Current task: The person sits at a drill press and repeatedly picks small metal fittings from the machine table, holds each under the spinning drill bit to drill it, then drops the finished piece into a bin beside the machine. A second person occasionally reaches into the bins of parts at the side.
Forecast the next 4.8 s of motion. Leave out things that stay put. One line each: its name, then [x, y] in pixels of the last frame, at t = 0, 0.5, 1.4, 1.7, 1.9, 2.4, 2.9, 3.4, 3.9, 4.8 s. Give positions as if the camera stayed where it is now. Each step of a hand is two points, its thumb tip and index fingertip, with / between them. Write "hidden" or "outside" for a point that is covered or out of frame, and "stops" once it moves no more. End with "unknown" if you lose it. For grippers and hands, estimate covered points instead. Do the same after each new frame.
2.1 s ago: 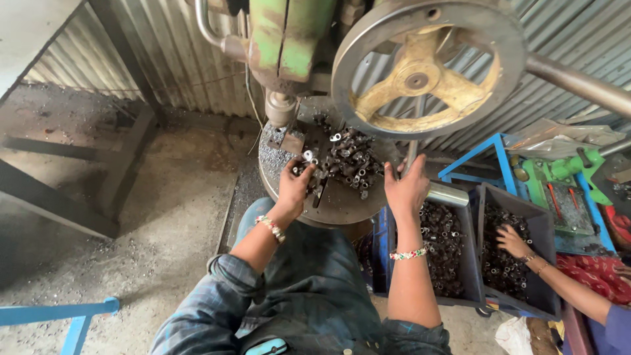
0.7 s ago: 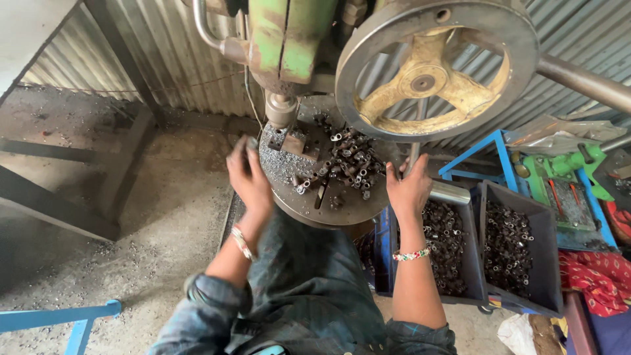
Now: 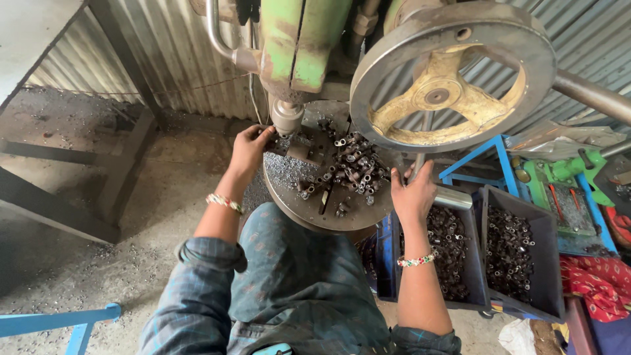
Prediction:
steel drill press feed lever: [421, 156] [418, 96] [420, 154] [420, 155] [419, 134] [419, 98] [423, 160] [421, 151] stops
handful of small metal fittings: [267, 136] [267, 135] [257, 138] [263, 142] [270, 142] [268, 140] [258, 177] hidden hidden hidden
handful of small metal fittings: hidden hidden hidden hidden hidden hidden hidden hidden [321, 155] [262, 134]
left hand: [271, 128]/[275, 131] [270, 125]/[270, 131] [262, 120]/[258, 131] [268, 123]/[265, 132] [272, 125]/[268, 134] [272, 123]/[270, 130] [270, 167]/[266, 170] [327, 171]/[325, 167] [335, 168]/[327, 157] [267, 122]/[259, 126]
right hand: [393, 171]/[416, 167] [386, 107]/[413, 91] [390, 169]/[417, 162] [391, 169]/[418, 162] [386, 155]/[409, 144] [392, 102]/[411, 98] [394, 167]/[413, 167] [395, 162]/[412, 168] stops

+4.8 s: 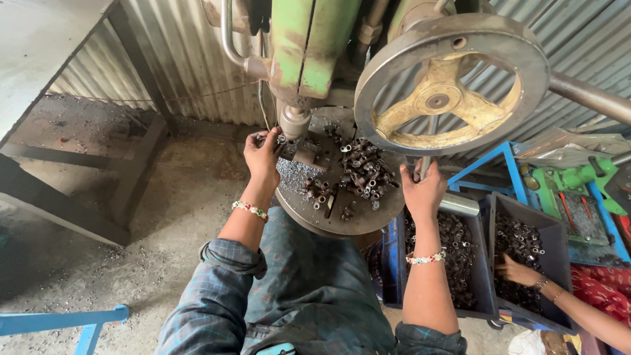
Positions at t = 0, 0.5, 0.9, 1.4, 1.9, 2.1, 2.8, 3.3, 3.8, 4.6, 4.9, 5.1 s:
steel drill press feed lever: [427, 160] [426, 161] [419, 109] [423, 145] [426, 159] [426, 161] [424, 110] [427, 162] [423, 159] [414, 154] [398, 125] [396, 122]
handful of small metal fittings: [270, 140] [275, 140] [274, 142] [258, 136] [263, 143] [271, 145] [274, 144] [254, 174] [321, 194] [307, 226] [318, 295] [388, 297]
left hand: [275, 129]/[267, 133] [272, 131]/[276, 128] [276, 135]/[279, 135] [253, 125]/[255, 126] [268, 127]/[264, 139] [276, 127]/[272, 136] [282, 127]/[279, 136] [246, 157]/[252, 162] [339, 209]/[327, 178] [308, 207]/[312, 208] [319, 269]/[328, 284] [401, 275]/[400, 286]
right hand: [402, 166]/[418, 170] [401, 164]/[416, 161] [394, 120]/[416, 106] [393, 168]/[421, 152] [394, 178]/[423, 169] [394, 176]/[422, 169] [395, 115]/[418, 106] [398, 177]/[423, 172] [396, 176]/[421, 171] [391, 178]/[415, 172] [378, 185]/[403, 175] [375, 187]/[408, 167]

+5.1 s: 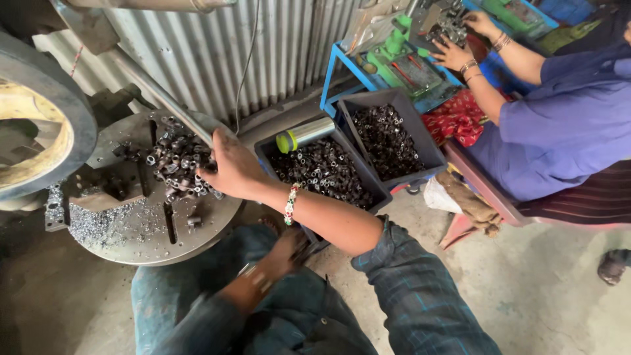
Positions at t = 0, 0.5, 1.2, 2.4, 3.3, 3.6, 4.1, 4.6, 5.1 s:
steel drill press feed lever: [166, 99] [166, 95] [207, 110] [224, 120] [224, 119] [225, 117] [229, 119] [230, 121] [218, 99]
handful of small metal fittings: hidden hidden [189, 207] [33, 237] [106, 240] [69, 241] [47, 223] [36, 216] [54, 211]
left hand: [297, 222]/[303, 232] [323, 212]/[309, 204] [210, 213]/[193, 206] [3, 238]/[13, 236] [78, 231]/[93, 225] [29, 228]/[38, 231] [45, 211]/[45, 206] [38, 202]/[43, 200] [44, 192]/[53, 192]
right hand: [199, 175]/[218, 133] [203, 169]/[215, 136] [212, 158]/[229, 136] [215, 156]/[231, 133] [216, 153]/[233, 138] [216, 152]/[231, 135] [219, 152]/[234, 137] [219, 152]/[234, 136] [208, 141]/[224, 113]

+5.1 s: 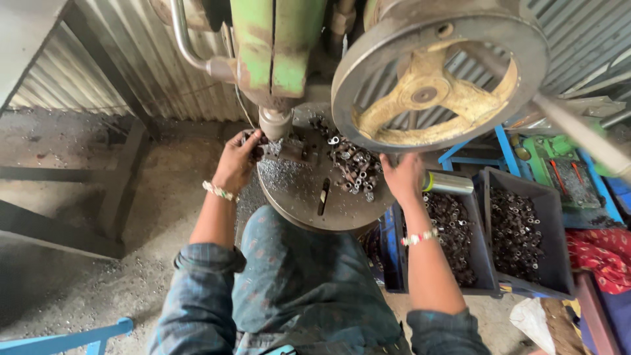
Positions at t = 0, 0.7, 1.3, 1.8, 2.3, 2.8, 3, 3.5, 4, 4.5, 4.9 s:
steel drill press feed lever: [412, 126] [407, 124] [415, 152] [404, 96] [417, 159] [414, 150] [414, 151] [415, 153] [415, 130] [402, 98] [415, 152]
handful of small metal fittings: [255, 147] [244, 145] [250, 148] [252, 148] [195, 156] [337, 179] [331, 182] [242, 148] [248, 141] [250, 139] [224, 141]
left hand: [259, 130]/[262, 133] [245, 135]/[246, 132] [255, 127]/[251, 134] [258, 130]/[259, 134] [182, 142]/[184, 144] [348, 195]/[340, 176] [341, 190]/[332, 174] [252, 146]/[243, 137] [260, 137]/[261, 129] [256, 134]/[258, 131] [232, 130]/[233, 135]
right hand: [380, 153]/[409, 139] [374, 139]/[387, 125] [386, 169]/[412, 161] [379, 89]/[404, 73] [390, 169]/[414, 157] [391, 163]/[410, 162] [390, 163]/[409, 162] [391, 162]/[409, 159] [389, 159]/[405, 154] [382, 75]/[408, 56] [388, 165]/[415, 151]

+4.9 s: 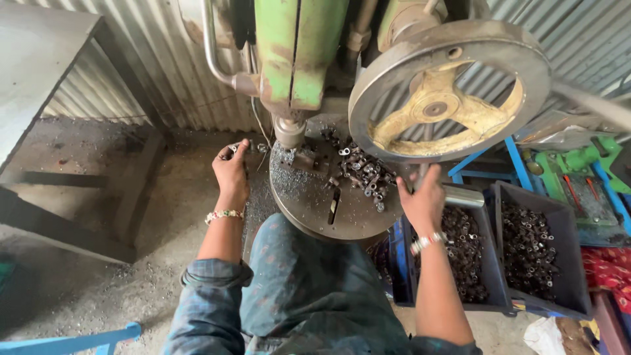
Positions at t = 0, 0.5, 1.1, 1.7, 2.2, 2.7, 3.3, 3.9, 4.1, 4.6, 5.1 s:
steel drill press feed lever: [425, 166] [426, 164] [428, 152] [408, 128] [423, 141] [429, 164] [429, 165] [430, 164] [430, 165] [423, 141] [419, 107]
handful of small metal fittings: [239, 151] [257, 150] [260, 141] [264, 153] [239, 145] [319, 185] [280, 188] [267, 151] stops
left hand: [247, 141]/[247, 146] [265, 136]/[260, 147] [269, 139]/[256, 145] [274, 141]/[270, 153] [230, 130]/[233, 140] [331, 187]/[323, 180] [294, 188]/[288, 180] [268, 132]/[264, 140] [276, 136]/[272, 144] [272, 144]/[272, 145] [268, 148]/[268, 145]
right hand: [398, 178]/[425, 165] [399, 183]/[425, 176] [398, 177]/[413, 171] [385, 131]/[411, 112] [395, 157]/[415, 147] [404, 176]/[422, 178] [404, 176]/[423, 179] [405, 175]/[423, 176] [405, 176]/[423, 178] [392, 144]/[406, 136] [382, 122]/[409, 103]

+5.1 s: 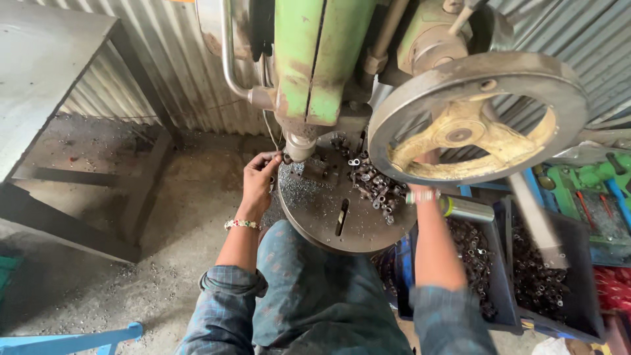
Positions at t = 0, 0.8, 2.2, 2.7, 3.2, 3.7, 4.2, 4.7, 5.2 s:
steel drill press feed lever: [432, 120] [437, 182] [446, 182] [444, 181] [435, 170] [432, 165] [442, 173] [446, 174] [447, 175]
handful of small metal fittings: [277, 160] [278, 159] [272, 158] [260, 222] [439, 290] hidden hidden hidden hidden
handful of small metal fittings: hidden hidden hidden hidden hidden hidden [348, 206] [269, 170] [276, 155]
left hand: [278, 156]/[278, 154] [284, 145]/[283, 156] [275, 138]/[276, 143] [256, 202]/[259, 202] [456, 276]/[456, 278] [405, 223]/[405, 214] [354, 222]/[356, 210] [262, 152]/[261, 158] [270, 137]/[267, 146]
right hand: [394, 135]/[421, 116] [410, 194]/[436, 187] [421, 201]/[442, 209] [418, 204]/[440, 206] [410, 208]/[432, 205] [409, 203]/[430, 204] [413, 202]/[436, 206] stops

